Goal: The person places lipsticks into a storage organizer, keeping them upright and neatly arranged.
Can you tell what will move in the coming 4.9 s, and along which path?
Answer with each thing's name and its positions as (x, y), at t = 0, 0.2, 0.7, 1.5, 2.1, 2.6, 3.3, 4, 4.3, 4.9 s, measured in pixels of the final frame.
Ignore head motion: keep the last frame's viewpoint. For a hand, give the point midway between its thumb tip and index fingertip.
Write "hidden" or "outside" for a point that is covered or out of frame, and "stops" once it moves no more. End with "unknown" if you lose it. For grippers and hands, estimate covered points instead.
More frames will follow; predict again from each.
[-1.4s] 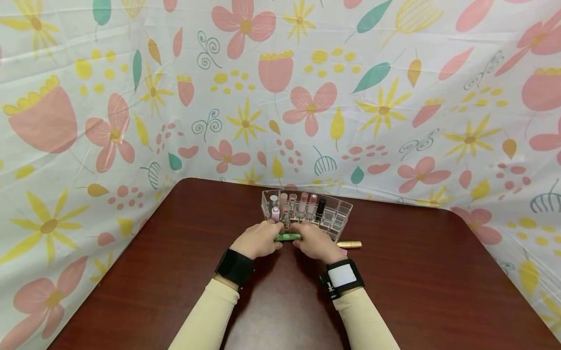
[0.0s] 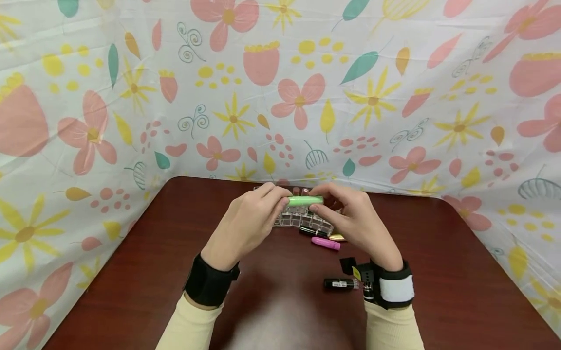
green lipstick tube: (304, 201) (306, 202) (311, 209) (320, 209) (324, 209) (327, 211) (315, 203) (307, 203) (306, 202) (327, 187)
left hand: (299, 201) (306, 204) (310, 210) (309, 212) (316, 218) (328, 226) (326, 209) (317, 200) stops
right hand: (317, 204) (324, 206) (336, 218) (344, 215) (347, 203) (342, 189) (325, 191) (315, 193) (316, 191) (337, 179)

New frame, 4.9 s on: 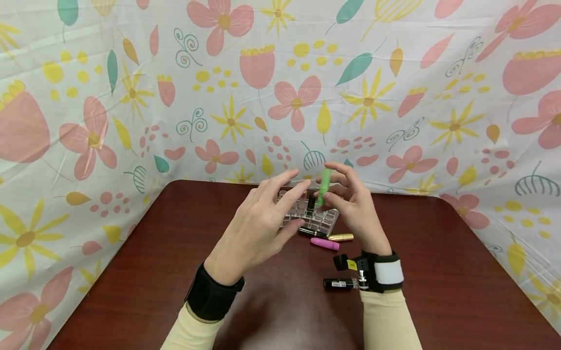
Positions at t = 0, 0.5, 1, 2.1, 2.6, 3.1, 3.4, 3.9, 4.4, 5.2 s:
green lipstick tube: (323, 187) (335, 203) (329, 210) stops
left hand: (314, 203) (312, 204) (310, 204) (299, 210) (299, 212) (304, 213) (320, 235) (327, 255) (326, 263) (321, 263)
right hand: (333, 178) (344, 199) (339, 203) (357, 184) (347, 193) (343, 205) (339, 236) (334, 247) (334, 255) (331, 254)

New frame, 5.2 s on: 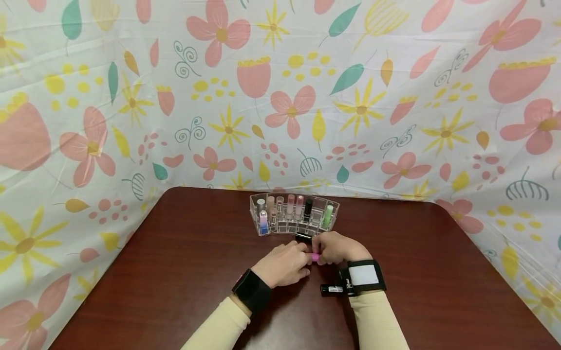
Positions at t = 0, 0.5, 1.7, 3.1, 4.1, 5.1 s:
pink lipstick tube: (314, 257) (302, 221) (296, 205) (299, 207) (296, 200) (314, 211)
left hand: (317, 268) (307, 223) (295, 207) (298, 202) (304, 200) (299, 211)
right hand: (327, 259) (316, 225) (315, 209) (304, 213) (299, 194) (319, 212)

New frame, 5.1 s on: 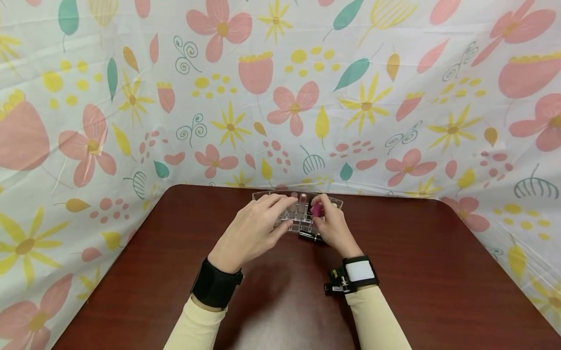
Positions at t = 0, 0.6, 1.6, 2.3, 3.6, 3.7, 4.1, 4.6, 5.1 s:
pink lipstick tube: (317, 210) (316, 221) stops
black lipstick with gold band: (310, 236) (310, 236) (310, 236) (310, 236) (314, 238) (315, 238) (314, 243) (311, 251) (309, 229)
black lipstick with white label and clear cap: (337, 289) (339, 302) (353, 303) stops
left hand: (303, 211) (301, 213) (298, 224) (303, 230) (321, 241) (322, 241) (320, 246) (315, 253) (311, 231)
right hand: (322, 210) (322, 217) (348, 201) (328, 223) (326, 242) (327, 244) (328, 248) (330, 256) (321, 233)

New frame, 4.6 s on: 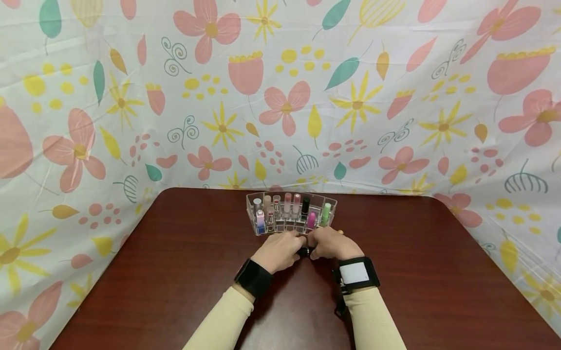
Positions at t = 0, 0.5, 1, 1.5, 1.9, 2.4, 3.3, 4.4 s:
black lipstick with gold band: (305, 251) (302, 229) (300, 212) (304, 215) (307, 220) (305, 220) (305, 219) (300, 209)
left hand: (309, 253) (304, 231) (301, 212) (303, 216) (306, 217) (303, 218) (299, 211) (315, 212)
right hand: (324, 256) (314, 233) (315, 216) (319, 219) (315, 225) (316, 224) (310, 221) (302, 201)

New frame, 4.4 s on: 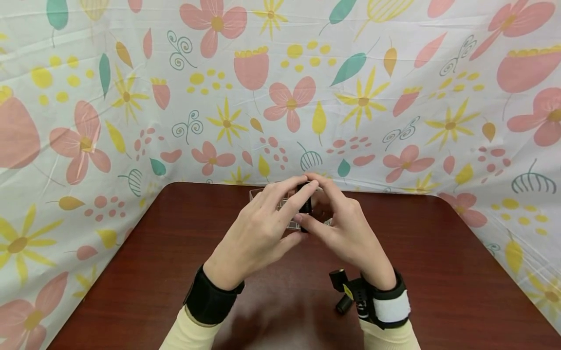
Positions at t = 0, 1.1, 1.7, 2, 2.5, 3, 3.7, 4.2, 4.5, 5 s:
black lipstick with gold band: (305, 205) (307, 204) (302, 203) (301, 205) (313, 197) (320, 199) (321, 201) stops
left hand: (319, 209) (320, 209) (317, 206) (316, 206) (312, 205) (309, 204) stops
right hand: (306, 198) (319, 195) (316, 194) (315, 195) (323, 190) (331, 192) (328, 197) stops

